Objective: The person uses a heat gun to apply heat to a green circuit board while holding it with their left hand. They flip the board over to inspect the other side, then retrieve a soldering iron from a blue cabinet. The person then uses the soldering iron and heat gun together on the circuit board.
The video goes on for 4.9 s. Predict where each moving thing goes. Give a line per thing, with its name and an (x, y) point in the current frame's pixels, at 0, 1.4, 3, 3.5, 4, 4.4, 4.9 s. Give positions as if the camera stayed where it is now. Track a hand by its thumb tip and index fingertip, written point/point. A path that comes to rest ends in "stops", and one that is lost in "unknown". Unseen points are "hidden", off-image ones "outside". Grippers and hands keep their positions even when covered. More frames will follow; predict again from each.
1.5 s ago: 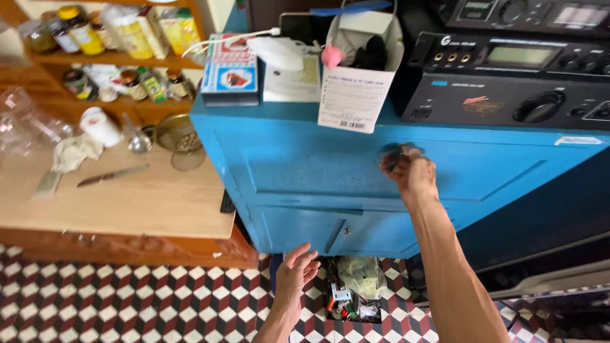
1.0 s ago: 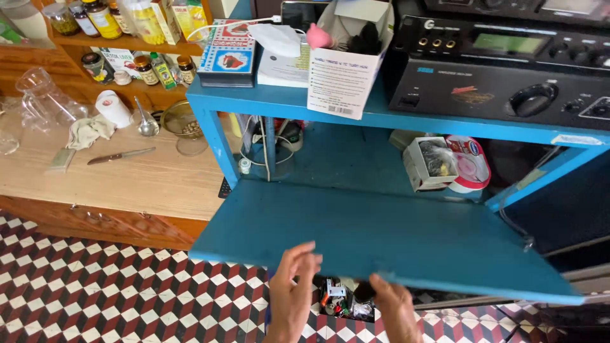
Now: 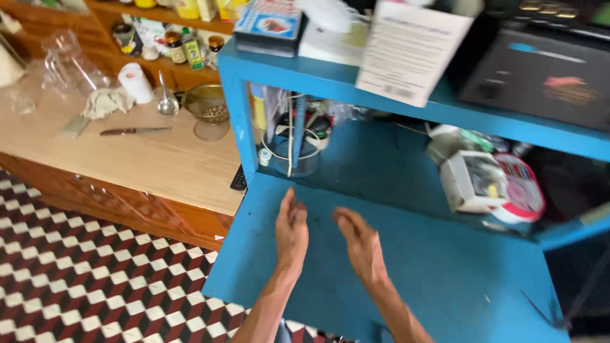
blue drop-down cabinet door: (386, 272) (386, 272) hidden outside outside (553, 328) (553, 328)
thin white cable: (290, 155) (305, 110) outside outside hidden hidden hidden
left hand: (302, 208)/(293, 190) (281, 144)/(257, 120) unknown
right hand: (342, 220)/(338, 213) (344, 57)/(337, 64) unknown

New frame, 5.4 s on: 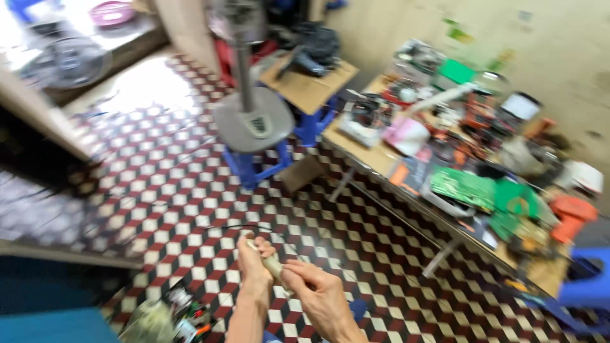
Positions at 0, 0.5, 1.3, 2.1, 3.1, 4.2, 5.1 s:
long beige desoldering pump: (273, 267) (390, 236) (489, 204) (418, 158) (462, 153) stops
orange soldering gun: (570, 215) (570, 215) (570, 215) (567, 223) outside (599, 232) (597, 235)
left hand: (246, 235)/(253, 233) (359, 196)/(366, 198) (463, 177)/(481, 163) (436, 165)/(429, 162) (486, 164)/(477, 167) (485, 165)/(476, 170) (483, 167)/(475, 171)
right hand: (290, 275)/(286, 269) (411, 238)/(409, 247) (504, 207)/(488, 202) (543, 240)/(572, 244) (582, 236)/(579, 241) (562, 235)/(560, 242) (561, 239)/(557, 243)

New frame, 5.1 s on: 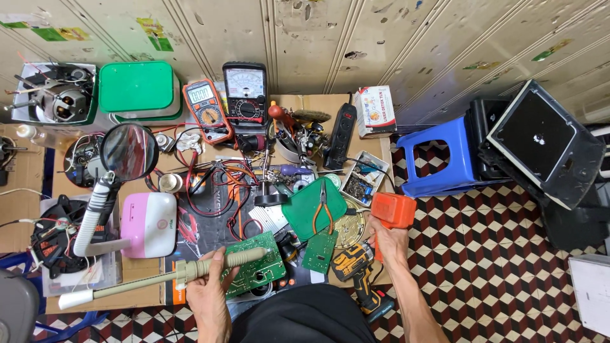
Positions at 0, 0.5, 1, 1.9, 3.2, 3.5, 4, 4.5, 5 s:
long beige desoldering pump: (172, 276) (171, 278) (172, 274) (171, 276) (105, 318) outside (101, 339) (90, 336) (94, 333)
orange soldering gun: (392, 212) (383, 204) (384, 207) (382, 207) (295, 283) (265, 293) (242, 277) (209, 277) (204, 272)
left hand: (216, 255)/(220, 251) (215, 256)/(221, 252) (215, 254)/(221, 250) (215, 254)/(220, 250) (112, 322)/(123, 306) (113, 330)/(109, 321) (115, 314)/(118, 306) (89, 313)/(100, 307) (89, 307)/(107, 310)
right hand: (370, 218)/(372, 219) (362, 213)/(366, 213) (363, 215)/(365, 216) (361, 216)/(365, 216) (301, 283)/(303, 270) (278, 293)/(283, 290) (260, 280)/(266, 279) (236, 281)/(241, 279) (232, 278)/(239, 278)

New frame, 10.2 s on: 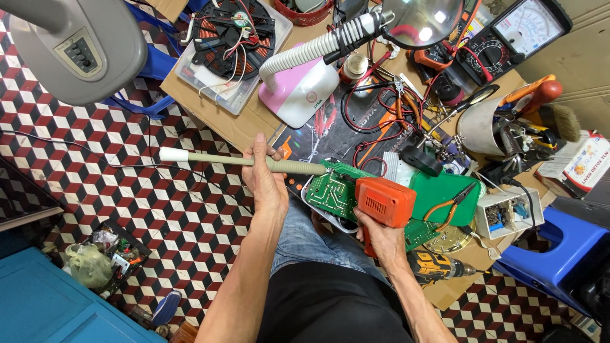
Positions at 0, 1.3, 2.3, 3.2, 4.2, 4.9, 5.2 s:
long beige desoldering pump: (244, 162) (269, 151) (231, 158) (251, 166) (260, 171) (265, 172) (278, 157)
orange soldering gun: (383, 202) (385, 202) (463, 257) (537, 270) (535, 272) (544, 283) (531, 286)
left hand: (257, 138)/(260, 149) (298, 129)/(292, 140) (243, 138)/(242, 146) (252, 145)/(252, 148) (262, 151)/(263, 153) (263, 155)/(267, 157) (300, 175)/(291, 152)
right hand: (358, 212)/(359, 215) (358, 210)/(359, 217) (424, 250)/(423, 247) (506, 257)/(500, 260) (506, 260)/(502, 259) (509, 265)/(520, 266) (492, 265)/(504, 260)

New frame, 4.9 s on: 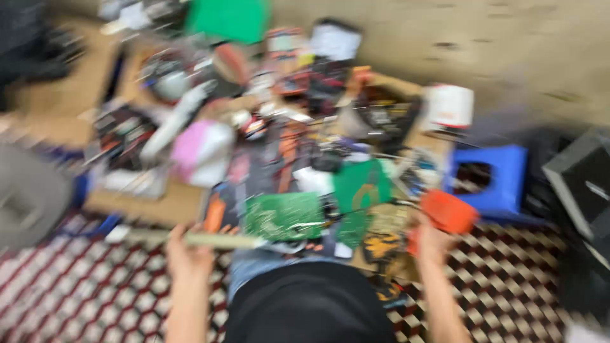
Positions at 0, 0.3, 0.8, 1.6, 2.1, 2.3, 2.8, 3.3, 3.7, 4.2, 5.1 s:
long beige desoldering pump: (191, 238) (168, 219) (284, 264) (297, 270) (298, 263) (236, 253) (145, 233) (149, 223) (165, 219) stops
orange soldering gun: (446, 214) (422, 222) (348, 200) (356, 205) (358, 212) (364, 198) (303, 210) (298, 208) (296, 207) stops
left hand: (182, 225)/(187, 225) (193, 225)/(178, 211) (286, 271)/(281, 252) (324, 275)/(322, 255) (320, 271)/(316, 254) (247, 256)/(240, 244) (158, 212)/(158, 211) (157, 202)/(167, 206) (173, 194)/(182, 200) (178, 191)/(187, 196) (174, 194)/(185, 200)
right hand: (417, 214)/(426, 211) (391, 221)/(399, 212) (321, 217)/(325, 200) (330, 220)/(327, 215) (334, 224)/(331, 219) (336, 214)/(336, 212) (288, 229)/(294, 232) (284, 227)/(291, 230) (283, 225)/(289, 227) stops

